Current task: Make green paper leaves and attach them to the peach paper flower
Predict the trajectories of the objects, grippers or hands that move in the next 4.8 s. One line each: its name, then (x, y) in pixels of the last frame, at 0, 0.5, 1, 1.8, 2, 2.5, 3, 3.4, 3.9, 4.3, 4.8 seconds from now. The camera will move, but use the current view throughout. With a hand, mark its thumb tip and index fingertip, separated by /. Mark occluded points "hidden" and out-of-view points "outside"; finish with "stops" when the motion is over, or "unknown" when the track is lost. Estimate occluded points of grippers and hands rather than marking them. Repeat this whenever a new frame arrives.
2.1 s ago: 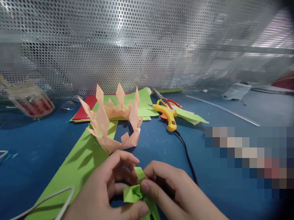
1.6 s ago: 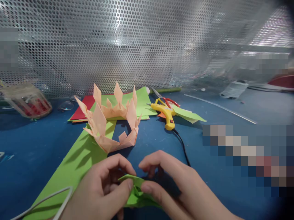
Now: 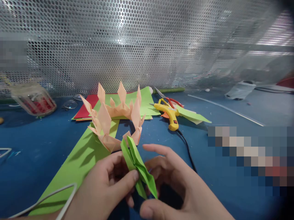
folded green paper leaves: (139, 168) (138, 167) (140, 180) (133, 174) (133, 175) (136, 176) (140, 187) (142, 185) (142, 182) (143, 180) (138, 173)
left hand: (148, 171)/(144, 167) (150, 180)/(145, 175) (152, 192)/(142, 192) (140, 186)/(141, 184) (139, 185)/(134, 187) (145, 187)/(138, 189) (144, 205)/(140, 203) (155, 209)/(146, 199) (160, 213)/(147, 197) outside (157, 179)/(139, 196)
right hand: (133, 200)/(138, 149) (138, 181)/(137, 166) (135, 184)/(145, 186) (129, 215)/(139, 186) outside/(140, 180) outside/(140, 195) (131, 200)/(151, 205) (138, 194)/(155, 201) (133, 196)/(148, 213) (131, 193)/outside (129, 191)/outside

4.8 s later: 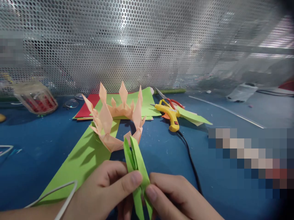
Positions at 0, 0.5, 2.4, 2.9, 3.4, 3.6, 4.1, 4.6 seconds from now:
folded green paper leaves: (139, 173) (138, 176) (149, 198) (145, 189) (144, 186) (141, 186) (146, 185) (146, 191)
left hand: (158, 179)/(139, 196) (165, 191)/(141, 192) unknown

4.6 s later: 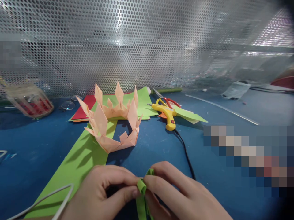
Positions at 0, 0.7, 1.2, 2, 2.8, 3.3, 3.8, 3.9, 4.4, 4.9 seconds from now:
folded green paper leaves: (143, 191) (136, 169) (133, 179) (138, 197) (139, 199) (140, 198) (142, 194) (143, 192) (142, 193) (141, 195)
left hand: (141, 185)/(150, 196) (143, 174)/(138, 170) (138, 171)/(142, 169) (137, 193)/(139, 184) (137, 203)/(146, 188) (138, 210)/(141, 176) (147, 207)/(144, 178) (149, 215)/(142, 189) (154, 190)/(138, 189) (154, 182)/(137, 190)
right hand: (155, 181)/(146, 193) (147, 185)/(132, 177) (144, 187)/(144, 198) (135, 212)/outside unknown

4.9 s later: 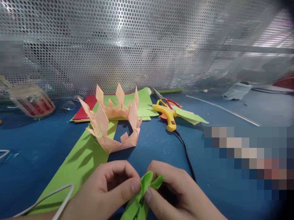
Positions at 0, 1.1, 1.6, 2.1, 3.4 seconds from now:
folded green paper leaves: (142, 196) (144, 190) (147, 185) (142, 183) (139, 187)
left hand: (154, 183)/(137, 191) (137, 189)/(139, 193) unknown
right hand: (142, 190)/(156, 201) (148, 194)/(139, 196) (141, 191)/(144, 212) (143, 197)/(164, 213) (139, 178)/(147, 192)

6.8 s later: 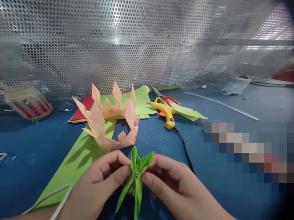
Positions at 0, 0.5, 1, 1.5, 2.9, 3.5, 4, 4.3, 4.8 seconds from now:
folded green paper leaves: (136, 177) (139, 183) (139, 184) (140, 179) (139, 179) (139, 179) (138, 175) (135, 168) (131, 178)
left hand: (138, 163)/(133, 174) (146, 170)/(136, 176) (149, 173)/(130, 178) (144, 177)/(130, 176) (146, 187)/(133, 177) (144, 179)/(133, 177) (147, 182)/(133, 177) (140, 170)/(126, 169) (137, 190)/(128, 175)
right hand: (133, 179)/(138, 181) (135, 172)/(143, 177) (134, 180)/(144, 182) (127, 194)/(139, 186) (129, 184)/(144, 181) (131, 174)/(141, 185) (133, 177)/(145, 180) (151, 142)/(153, 147) (161, 115)/(162, 114)

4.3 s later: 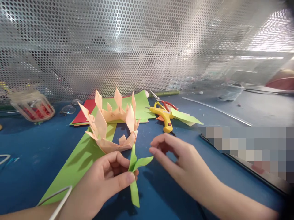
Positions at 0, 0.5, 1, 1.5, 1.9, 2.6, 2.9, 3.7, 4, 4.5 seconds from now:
folded green paper leaves: (135, 170) (131, 178) (131, 178) (130, 175) (135, 181) (135, 173) stops
yellow hot glue gun: (164, 116) (161, 115) (176, 96) (204, 61) (182, 115) (178, 145) (175, 153) (178, 144) (178, 152) (180, 147)
left hand: (139, 171)/(126, 170) (137, 188)/(128, 175) (133, 183)/(125, 175) (133, 172)/(126, 169) (142, 178)/(133, 174) (138, 169)/(133, 170) (139, 168)/(136, 167) (139, 169)/(132, 171) (139, 168)/(134, 169) (139, 169)/(133, 171)
right hand: (150, 145)/(151, 151) (159, 120)/(160, 118) unknown

